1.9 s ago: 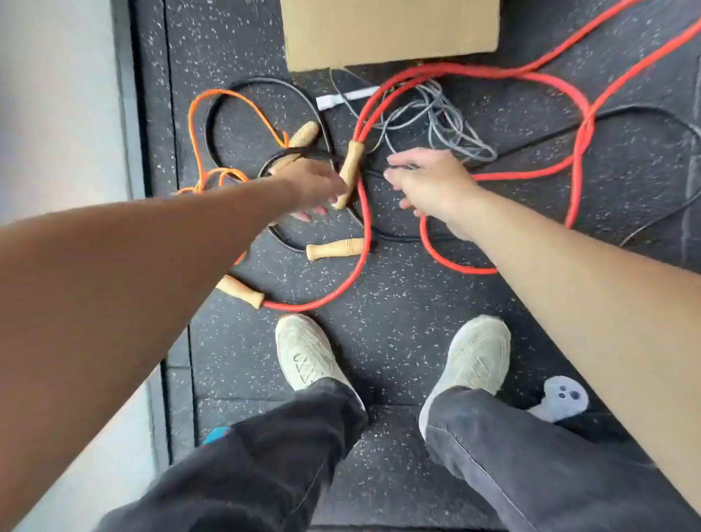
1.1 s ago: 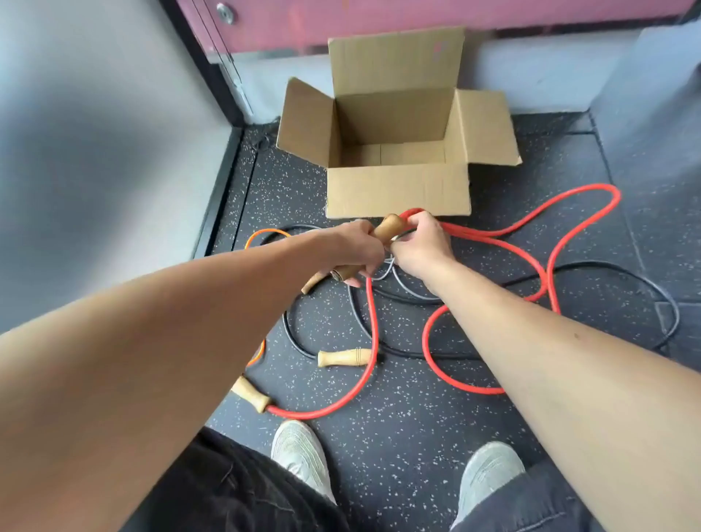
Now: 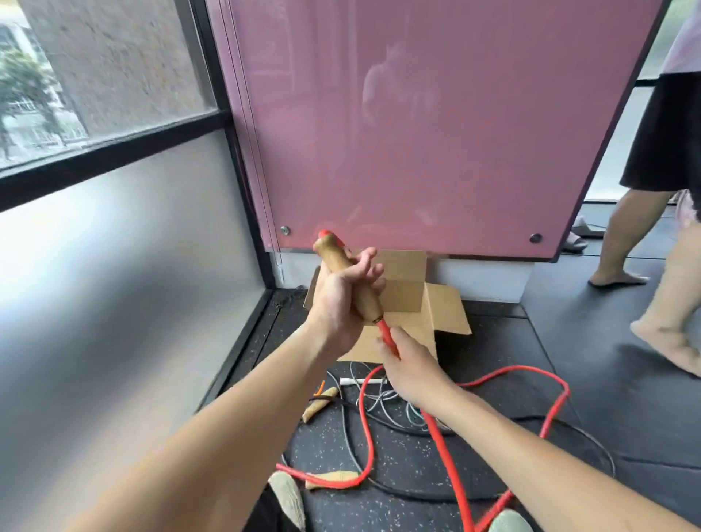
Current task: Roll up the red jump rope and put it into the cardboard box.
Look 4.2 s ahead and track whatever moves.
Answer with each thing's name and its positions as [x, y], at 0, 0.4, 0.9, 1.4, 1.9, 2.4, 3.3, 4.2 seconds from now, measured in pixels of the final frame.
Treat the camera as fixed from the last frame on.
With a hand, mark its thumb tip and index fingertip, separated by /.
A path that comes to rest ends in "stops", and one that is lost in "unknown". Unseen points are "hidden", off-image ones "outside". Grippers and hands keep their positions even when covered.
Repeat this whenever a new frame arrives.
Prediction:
red jump rope with wooden handles: [389, 340] [379, 315] [365, 330] [427, 317] [350, 316] [394, 340] [328, 322] [341, 285]
left hand: [373, 263]/[354, 260] [339, 228]/[342, 238] [361, 245]/[356, 243] [448, 326]/[426, 333] [324, 203]/[333, 236] [428, 281]/[412, 342] [375, 291]/[349, 311] [350, 214]/[350, 238]
right hand: [371, 341]/[378, 352] [365, 332]/[374, 335] [376, 331]/[382, 333] [458, 277]/[467, 284] [366, 337]/[383, 342] [435, 292]/[453, 294] [416, 317]/[428, 325] [350, 363]/[365, 356]

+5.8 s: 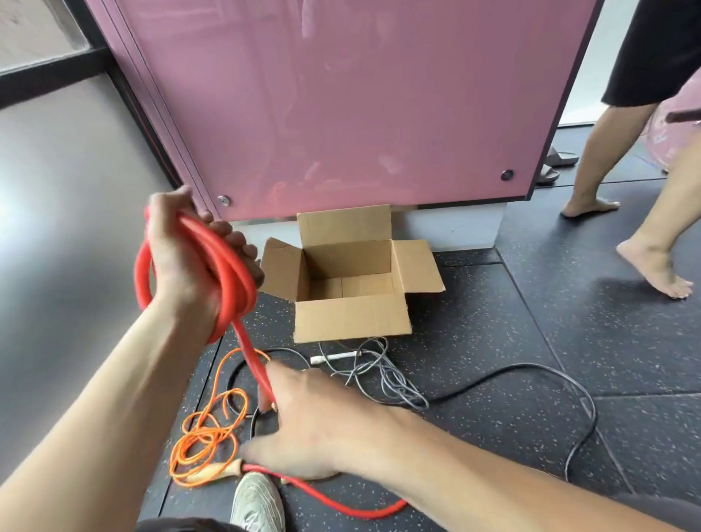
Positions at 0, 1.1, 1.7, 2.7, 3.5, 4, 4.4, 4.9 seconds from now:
red jump rope with wooden handles: [225, 280] [286, 274] [276, 341] [370, 333] [263, 316] [324, 378] [336, 373] [371, 369]
left hand: [205, 194]/[210, 225] [292, 214]/[313, 222] [342, 307]/[316, 319] [388, 306]/[419, 307] [320, 283]/[290, 290] [341, 388]/[349, 394] unknown
right hand: [262, 424]/[267, 399] [317, 373]/[321, 360] [343, 299]/[371, 292] [379, 308]/[382, 300] [345, 341]/[333, 326] [386, 334]/[315, 293] [372, 361]/[329, 325] [392, 341]/[398, 333]

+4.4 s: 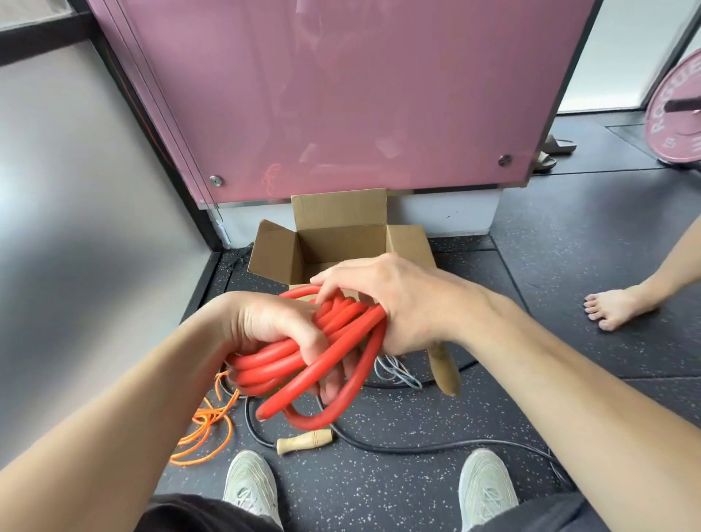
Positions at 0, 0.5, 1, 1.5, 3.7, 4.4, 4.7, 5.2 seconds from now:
red jump rope with wooden handles: [329, 351] [363, 348] [382, 327] [364, 307] [370, 290] [316, 215] [330, 221] [334, 217]
right hand: [365, 340]/[322, 304] [385, 321]/[391, 313] [382, 320]/[403, 305] [403, 249]/[397, 264] [393, 179]/[336, 239] [383, 250]/[348, 179] [362, 235]/[326, 230] [385, 184]/[350, 200]

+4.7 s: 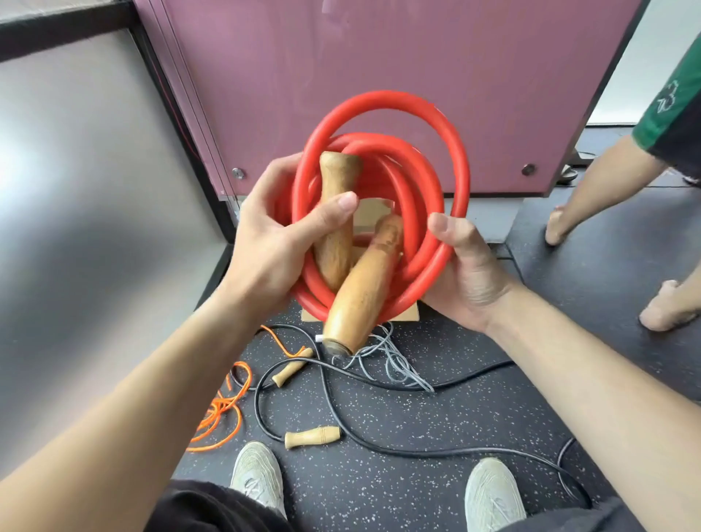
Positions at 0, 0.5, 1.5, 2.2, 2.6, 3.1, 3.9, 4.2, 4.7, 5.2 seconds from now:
red jump rope with wooden handles: [372, 219] [372, 215] [329, 190] [396, 243] [413, 264] [379, 257] [372, 284] [401, 265] [409, 225] [389, 244]
left hand: [356, 207]/[331, 178] [368, 247]/[326, 157] [317, 220]/[275, 129] [381, 278]/[367, 160] [402, 304]/[411, 186] [339, 285]/[355, 167] [324, 301]/[363, 212] [345, 280]/[386, 209] [353, 264]/[371, 179] [333, 252]/[347, 184]
right hand: [410, 235]/[362, 228] [428, 185]/[386, 200] [395, 225]/[392, 223] [493, 179]/[491, 201] [443, 236]/[437, 235] [439, 251]/[415, 250] [426, 301]/[422, 300] [417, 247]/[403, 250] [501, 161]/[398, 192] [456, 211]/[390, 207]

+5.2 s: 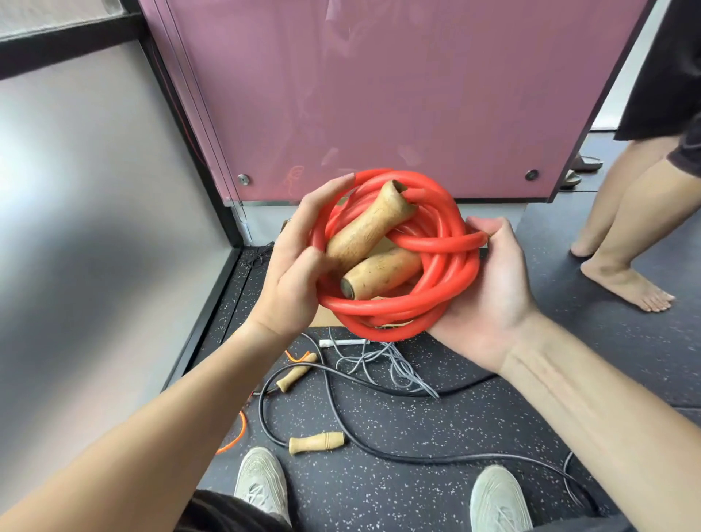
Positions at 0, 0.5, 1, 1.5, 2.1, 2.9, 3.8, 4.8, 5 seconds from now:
red jump rope with wooden handles: [394, 252] [388, 240] [404, 243] [382, 233] [383, 245] [369, 281] [373, 300] [365, 301] [375, 308]
left hand: [339, 260]/[352, 194] [349, 213]/[321, 182] [376, 297]/[360, 194] [353, 247]/[330, 173] [339, 198]/[335, 161] [351, 218]/[349, 204] [370, 232]/[366, 225] [355, 235]/[361, 222] [373, 243]/[377, 225]
right hand: [460, 220]/[394, 216] [466, 217]/[421, 213] [447, 243]/[413, 230] [431, 239]/[401, 234] [410, 261]/[390, 263] [360, 258]/[361, 222] [374, 273]/[371, 251] [367, 253]/[357, 240] [367, 251]/[386, 250]

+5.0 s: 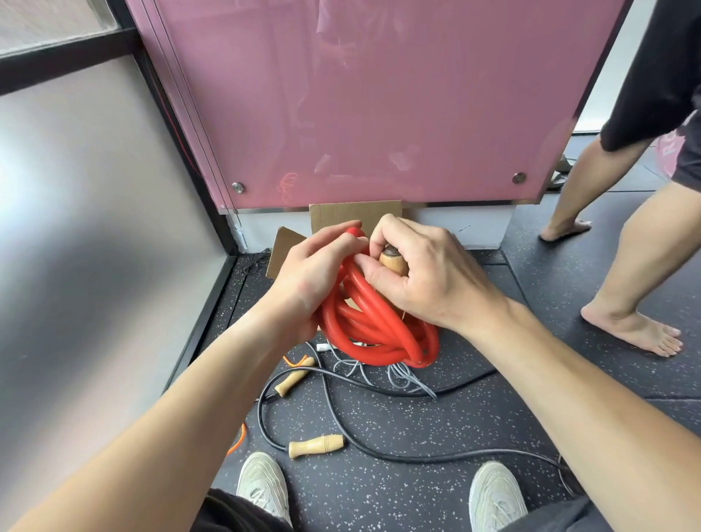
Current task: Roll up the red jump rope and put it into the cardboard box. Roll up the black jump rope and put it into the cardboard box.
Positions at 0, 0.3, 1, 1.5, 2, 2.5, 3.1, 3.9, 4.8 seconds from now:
red jump rope with wooden handles: [370, 307] [372, 312] [392, 291] [379, 275] [366, 323] [346, 269] [344, 278] [340, 280] [335, 282]
black jump rope with wooden handles: [405, 459] [405, 459] [405, 459] [405, 459] [405, 459] [405, 459] [405, 459] [405, 459] [326, 376]
left hand: [366, 245]/[370, 229] [369, 250]/[376, 225] [360, 245]/[362, 226] [334, 234]/[336, 230] [324, 297]/[336, 323] [317, 252]/[322, 258] [326, 270]/[335, 274] [328, 277]/[334, 275] [302, 357]/[295, 352]
right hand: [361, 253]/[379, 252] [379, 242]/[394, 257] [373, 263]/[392, 221] [394, 241]/[387, 247] [373, 295]/[367, 309] [351, 255]/[353, 259] [350, 273]/[347, 277] [352, 269]/[343, 269] [327, 340]/[328, 341]

